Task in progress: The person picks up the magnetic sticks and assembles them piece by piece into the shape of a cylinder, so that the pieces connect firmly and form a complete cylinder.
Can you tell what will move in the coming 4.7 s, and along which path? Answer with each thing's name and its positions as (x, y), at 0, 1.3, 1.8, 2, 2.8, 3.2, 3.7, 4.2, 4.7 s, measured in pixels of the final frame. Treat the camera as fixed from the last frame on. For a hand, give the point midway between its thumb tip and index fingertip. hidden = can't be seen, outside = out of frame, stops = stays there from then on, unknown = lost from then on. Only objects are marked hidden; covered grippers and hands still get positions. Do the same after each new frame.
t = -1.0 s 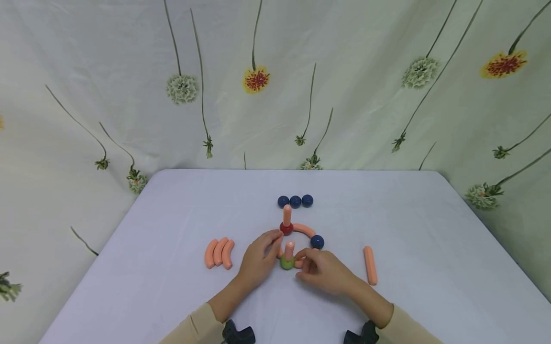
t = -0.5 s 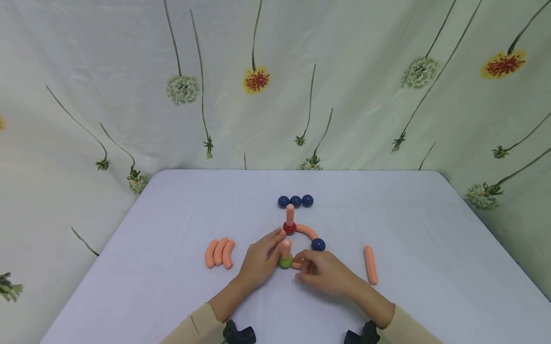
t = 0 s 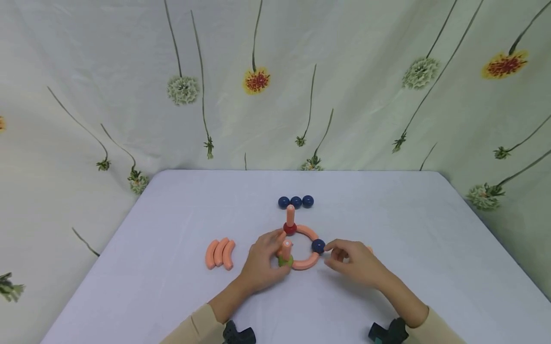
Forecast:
straight pink magnetic stick: hidden (370, 266) (371, 264) (371, 257) (353, 244) (339, 232) (328, 227) (324, 229) (324, 230)
left hand: (279, 250) (282, 261) stops
right hand: (313, 257) (355, 255) (357, 249) (359, 245) (342, 230) (329, 221) (318, 217) (313, 222) (313, 225)

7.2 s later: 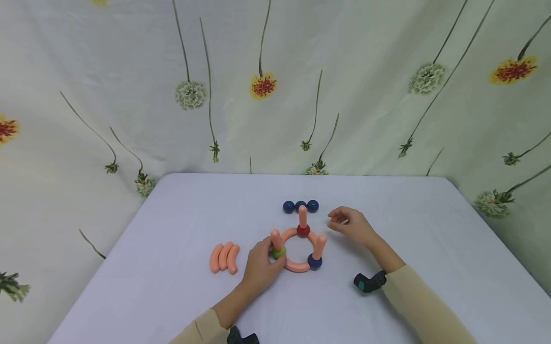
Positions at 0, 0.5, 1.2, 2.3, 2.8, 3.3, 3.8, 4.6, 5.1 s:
dark blue magnetic ball: (313, 205) (313, 205) (312, 205) (321, 201) (325, 206) (324, 214) (323, 225) (323, 233) (323, 233)
right hand: (317, 220) (306, 203) (301, 206) (310, 202) (312, 208) (311, 216) (310, 227) (305, 244) (301, 258)

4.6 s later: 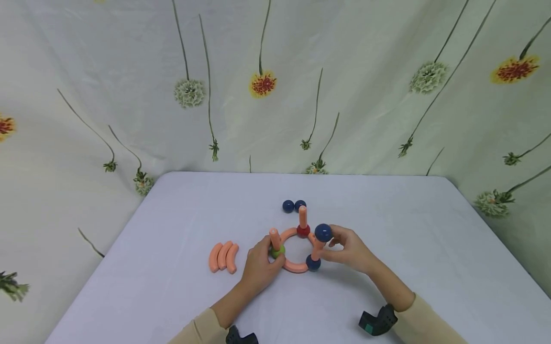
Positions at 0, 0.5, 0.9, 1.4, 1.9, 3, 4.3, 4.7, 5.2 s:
straight pink magnetic stick: (318, 248) (317, 250) (316, 250) (311, 252) (304, 253) (295, 252) (284, 255) stops
dark blue magnetic ball: (323, 232) (323, 232) (321, 234) (316, 235) (308, 236) (297, 236) (284, 240) stops
left hand: (270, 248) (270, 248) (270, 245) (267, 244) (259, 250) (291, 256) (281, 262) stops
right hand: (305, 244) (301, 258) (300, 259) (296, 263) (289, 263) (289, 258) (299, 198) (291, 202) (289, 206)

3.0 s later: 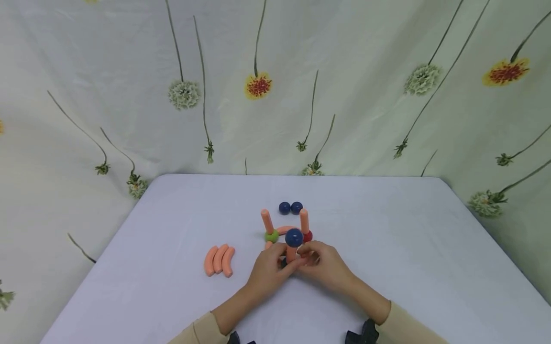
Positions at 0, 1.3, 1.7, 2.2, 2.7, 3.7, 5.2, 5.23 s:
straight pink magnetic stick: (292, 254) (280, 258) (277, 258) (277, 258) (276, 258) (277, 259) (275, 255) (274, 254)
dark blue magnetic ball: (294, 238) (281, 242) (278, 242) (277, 242) (277, 242) (277, 242) (275, 239) (275, 238)
dark blue magnetic ball: (296, 207) (296, 207) (296, 207) (297, 207) (302, 205) (308, 205) (317, 223) (317, 223)
left hand: (288, 259) (277, 265) (276, 265) (276, 265) (275, 265) (276, 266) (273, 257) (272, 256)
right hand: (286, 260) (295, 200) (287, 204) (285, 208) (289, 206) (297, 205) (295, 243) (295, 244)

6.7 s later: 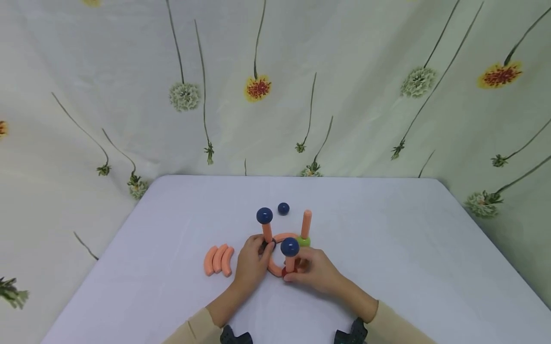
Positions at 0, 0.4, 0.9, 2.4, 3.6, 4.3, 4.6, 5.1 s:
straight pink magnetic stick: (267, 231) (277, 227) (283, 221) stops
dark blue magnetic ball: (264, 216) (278, 210) (285, 204) stops
curved pink magnetic stick: (226, 262) (226, 262) (226, 262) hidden (232, 259) (233, 254) (241, 251) (260, 236)
left hand: (262, 239) (270, 236) (275, 230) (245, 243) (224, 255) (227, 249) (237, 241) (254, 226)

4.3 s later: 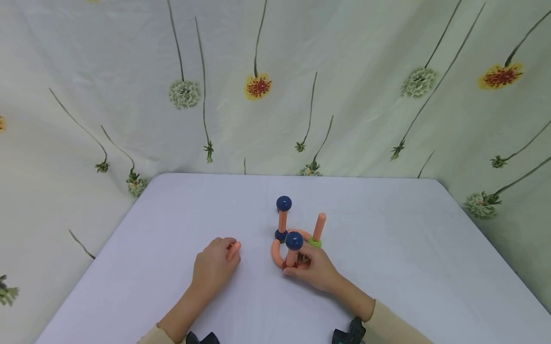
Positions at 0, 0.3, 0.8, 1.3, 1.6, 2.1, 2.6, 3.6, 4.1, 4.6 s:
dark blue magnetic ball: (294, 241) (294, 241) (294, 241) (294, 241) (294, 241) (294, 241) (294, 241) (294, 241) (286, 238) (271, 240)
curved pink magnetic stick: (232, 253) (240, 250) (259, 236) (267, 222) (268, 220) (276, 221) (279, 221) (278, 222) (273, 220) (262, 221)
left hand: (226, 248) (236, 240) (254, 225) (263, 211) (265, 209) (267, 211) (269, 211) (276, 234) (273, 231) (268, 230)
right hand: (275, 267) (275, 267) (275, 266) (275, 265) (275, 265) (276, 265) (275, 265) (276, 265) (276, 262) (288, 261)

